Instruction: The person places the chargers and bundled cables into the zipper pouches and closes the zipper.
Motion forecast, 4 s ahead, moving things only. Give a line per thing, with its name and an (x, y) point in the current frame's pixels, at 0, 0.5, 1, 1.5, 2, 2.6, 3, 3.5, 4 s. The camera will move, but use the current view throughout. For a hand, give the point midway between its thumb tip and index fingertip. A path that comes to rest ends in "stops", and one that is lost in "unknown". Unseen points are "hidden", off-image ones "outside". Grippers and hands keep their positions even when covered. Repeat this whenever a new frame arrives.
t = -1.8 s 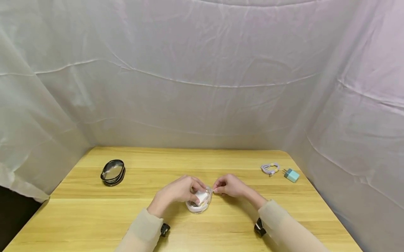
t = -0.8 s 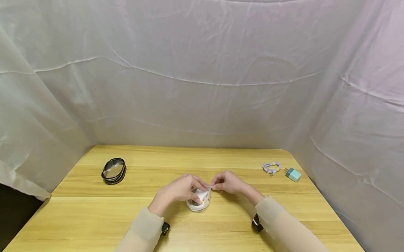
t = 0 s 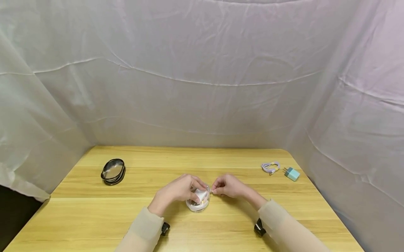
clear white-trimmed zipper pouch with white charger and cable: (198, 199) (198, 199) (199, 197) (199, 197) (206, 184) (213, 162) (212, 158) stops
left hand: (203, 197) (203, 197) (199, 193) (194, 197) (203, 186) (212, 164) (212, 160) (211, 159) (195, 157)
right hand: (214, 193) (214, 194) (213, 189) (208, 197) (213, 181) (219, 158) (219, 153) (219, 151) (226, 152)

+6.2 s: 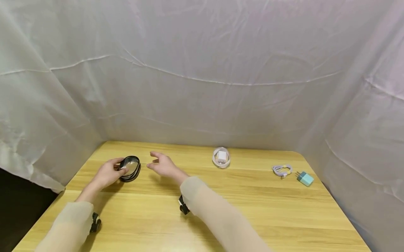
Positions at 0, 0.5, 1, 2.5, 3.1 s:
clear black-trimmed zipper pouch: (129, 169) (143, 175) (160, 179) (201, 193) (201, 194)
left hand: (127, 164) (140, 170) (157, 175) (196, 188) (202, 176)
right hand: (150, 158) (148, 167) (165, 172) (206, 184) (214, 171)

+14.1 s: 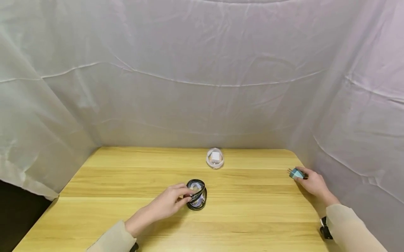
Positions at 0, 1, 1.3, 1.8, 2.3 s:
teal wall charger: (297, 174) (275, 171) (264, 170) (244, 177) (225, 185)
right hand: (297, 172) (275, 169) (265, 168) (244, 176) (225, 184)

